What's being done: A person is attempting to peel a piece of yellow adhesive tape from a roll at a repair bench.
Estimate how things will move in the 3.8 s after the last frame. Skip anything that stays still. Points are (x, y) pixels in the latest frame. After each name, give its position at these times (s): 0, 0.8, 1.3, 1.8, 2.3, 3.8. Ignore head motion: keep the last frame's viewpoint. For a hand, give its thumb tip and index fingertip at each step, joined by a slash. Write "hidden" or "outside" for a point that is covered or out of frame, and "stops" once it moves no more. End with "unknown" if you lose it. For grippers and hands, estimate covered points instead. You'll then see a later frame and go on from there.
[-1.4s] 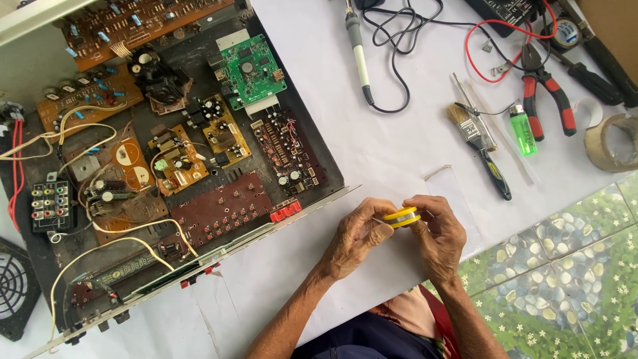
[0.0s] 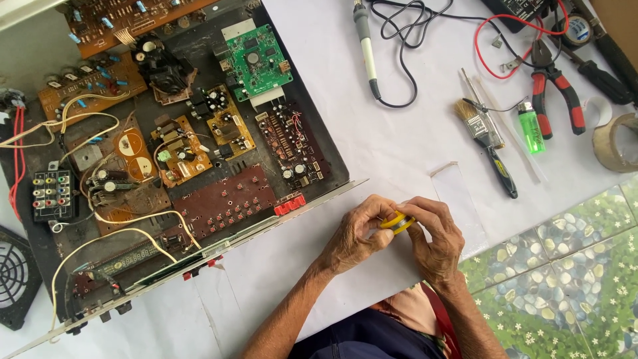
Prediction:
small yellow spool: (397, 222) (402, 217) (395, 210) (393, 212) (390, 209) (396, 212)
left hand: (395, 234)/(393, 226) (404, 231)/(400, 221) (403, 225)/(394, 216) (404, 224)/(392, 219) (402, 220)/(390, 217) (399, 226)/(395, 218)

